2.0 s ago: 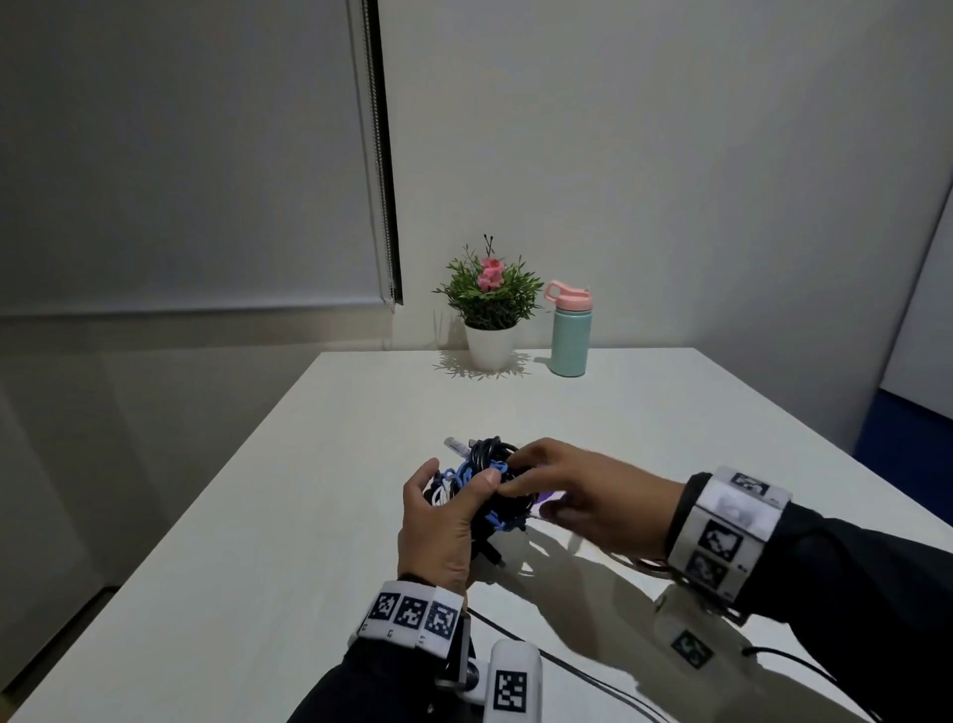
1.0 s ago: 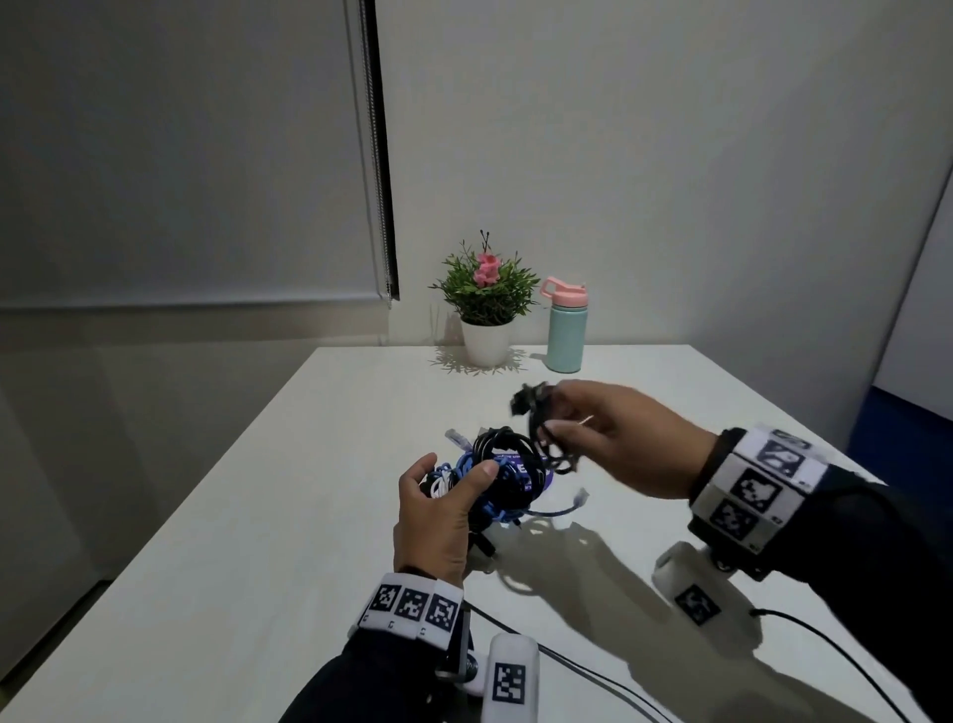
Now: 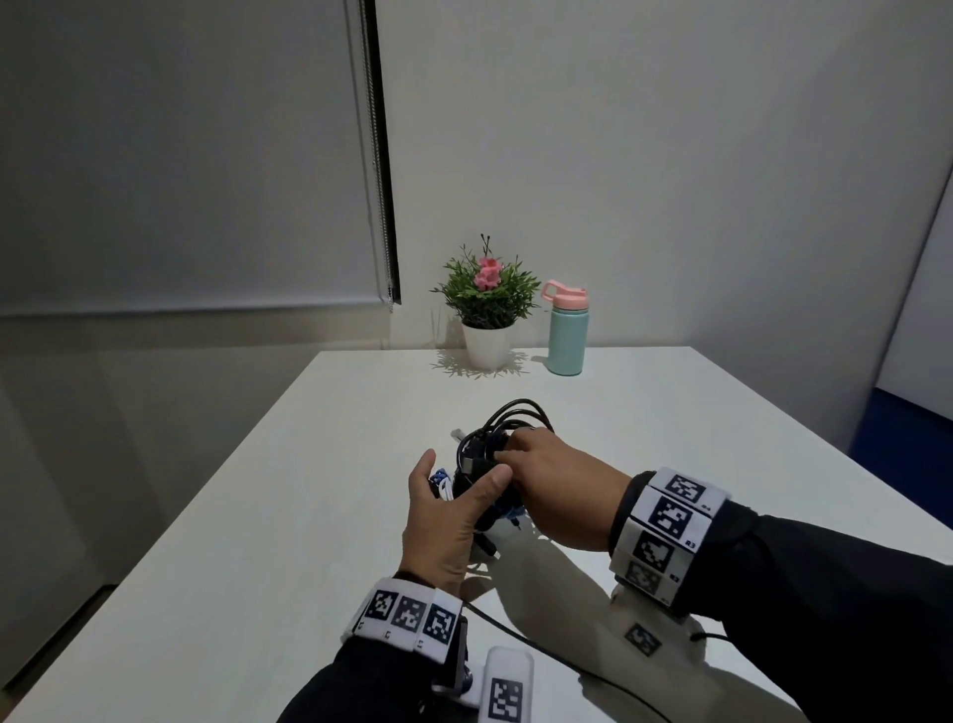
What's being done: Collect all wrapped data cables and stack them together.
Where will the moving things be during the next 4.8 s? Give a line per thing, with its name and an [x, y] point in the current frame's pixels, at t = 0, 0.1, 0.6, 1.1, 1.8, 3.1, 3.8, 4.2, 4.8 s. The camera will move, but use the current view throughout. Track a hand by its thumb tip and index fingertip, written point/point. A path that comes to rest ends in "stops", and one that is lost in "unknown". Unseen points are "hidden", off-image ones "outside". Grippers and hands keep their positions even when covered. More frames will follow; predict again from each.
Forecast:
bundle of coiled black, blue and white cables: [479, 489] [480, 489] [470, 486] [451, 477] [479, 490] [531, 516] [531, 516] [531, 522] [536, 525]
coiled black cable: [506, 435] [505, 440] [489, 444] [465, 431] [508, 455] [588, 500] [589, 491] [590, 498] [600, 501]
long black zip tie: [566, 662] [566, 662] [566, 662] [514, 608] [552, 453] hidden [711, 472] [752, 475] [761, 478]
left hand: [506, 470]/[439, 442] [509, 474]/[437, 443] [479, 466]/[437, 452] [453, 454]/[413, 445] [491, 472]/[443, 454] [512, 502]/[505, 457] [497, 536]/[511, 467] [502, 532]/[506, 477] [510, 526]/[503, 475]
right hand: [516, 482]/[501, 480] [518, 478]/[503, 482] [542, 495]/[534, 505] [533, 568]/[537, 569] [574, 443]/[564, 453] [589, 508]/[590, 515] [593, 499]/[583, 507] [598, 506]/[577, 511] [584, 509]/[603, 516]

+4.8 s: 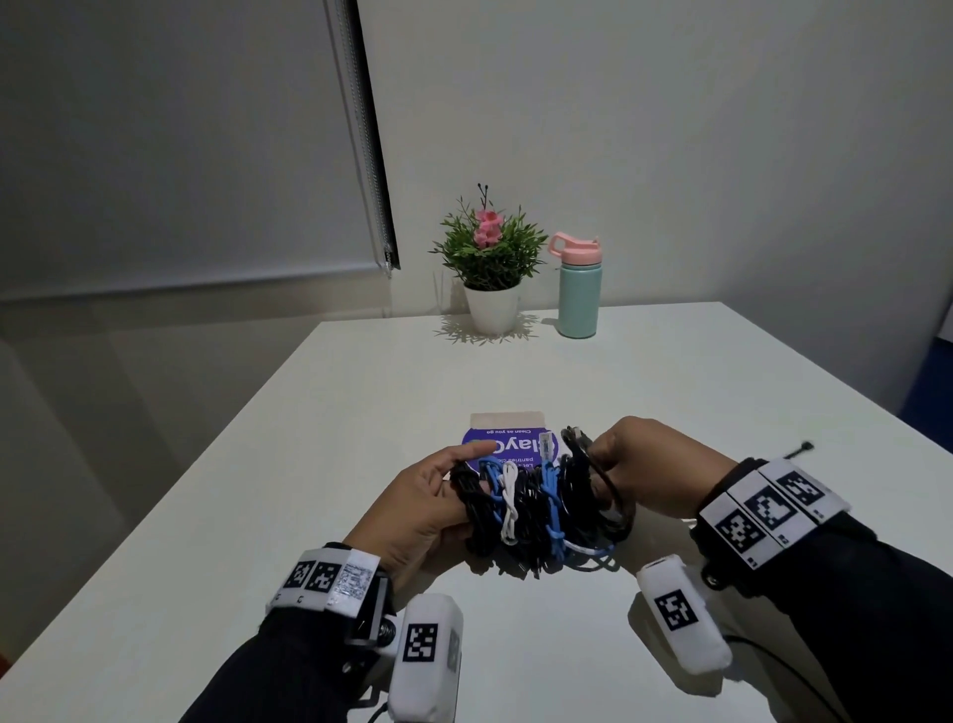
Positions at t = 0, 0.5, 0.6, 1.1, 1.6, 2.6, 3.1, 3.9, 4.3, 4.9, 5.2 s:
bundle of coiled black, blue and white cables: [530, 507] [532, 508] [532, 508] [528, 503] [526, 494] [522, 499] [516, 491] [508, 495] [505, 494] [518, 487] [533, 507]
coiled black cable: [596, 484] [599, 484] [595, 482] [593, 489] [593, 487] [597, 491] [592, 489] [595, 479] [592, 474] [584, 478] [580, 520]
long black zip tie: [795, 453] hidden hidden hidden hidden [757, 438] [429, 431] [616, 474] [604, 443] [572, 424] [556, 415]
left hand: [499, 509]/[494, 452] [500, 509]/[497, 454] [497, 505]/[495, 452] [494, 502]/[489, 447] [455, 487]/[457, 436] [456, 490]/[438, 449] [433, 479]/[429, 441] [406, 463]/[392, 430] [396, 455]/[377, 419] [443, 381]/[436, 340] [491, 390]/[490, 331]
right hand: [586, 488]/[606, 497] [588, 484]/[606, 503] [591, 485]/[605, 504] [591, 483]/[584, 492] [584, 471]/[594, 480] [559, 475]/[567, 437] [552, 485]/[552, 444] [626, 457]/[627, 468] [630, 414]/[622, 402] [548, 396]/[534, 395] [486, 442]/[470, 433]

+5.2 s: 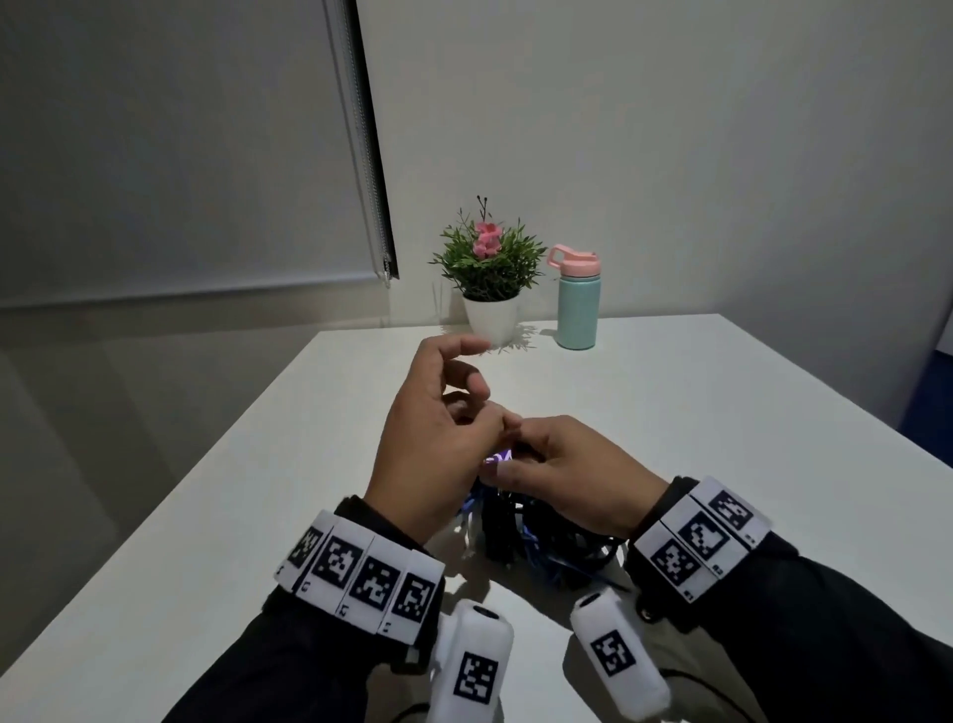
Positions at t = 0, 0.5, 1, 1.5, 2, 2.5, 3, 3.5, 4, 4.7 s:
bundle of coiled black, blue and white cables: [533, 529] [538, 524] [528, 524] [526, 527] [526, 526] [528, 526] [542, 524] [539, 511] [546, 521] [547, 501]
coiled black cable: [581, 543] [580, 536] [579, 529] [579, 532] [579, 531] [581, 530] [580, 515] [588, 501] [596, 526] [589, 498]
long black zip tie: [556, 433] [529, 416] [509, 430] [512, 442] [512, 441] [511, 452] [520, 439] [526, 420] [551, 392] [530, 405]
left hand: [491, 409]/[490, 350] [516, 432]/[522, 432] [489, 434]/[505, 447] [490, 441]/[508, 452] [490, 439]/[509, 450] [501, 444]/[523, 454] [521, 443]/[528, 434] [502, 454]/[498, 461] [516, 464]/[504, 462] [512, 455]/[509, 445]
right hand: [486, 461]/[469, 452] [508, 433]/[500, 445] [543, 441]/[511, 412] [546, 426]/[542, 415] [545, 429]/[539, 418] [527, 453]/[519, 439] [535, 435]/[511, 426] [556, 381]/[547, 372] [523, 396]/[522, 446] [563, 464]/[556, 406]

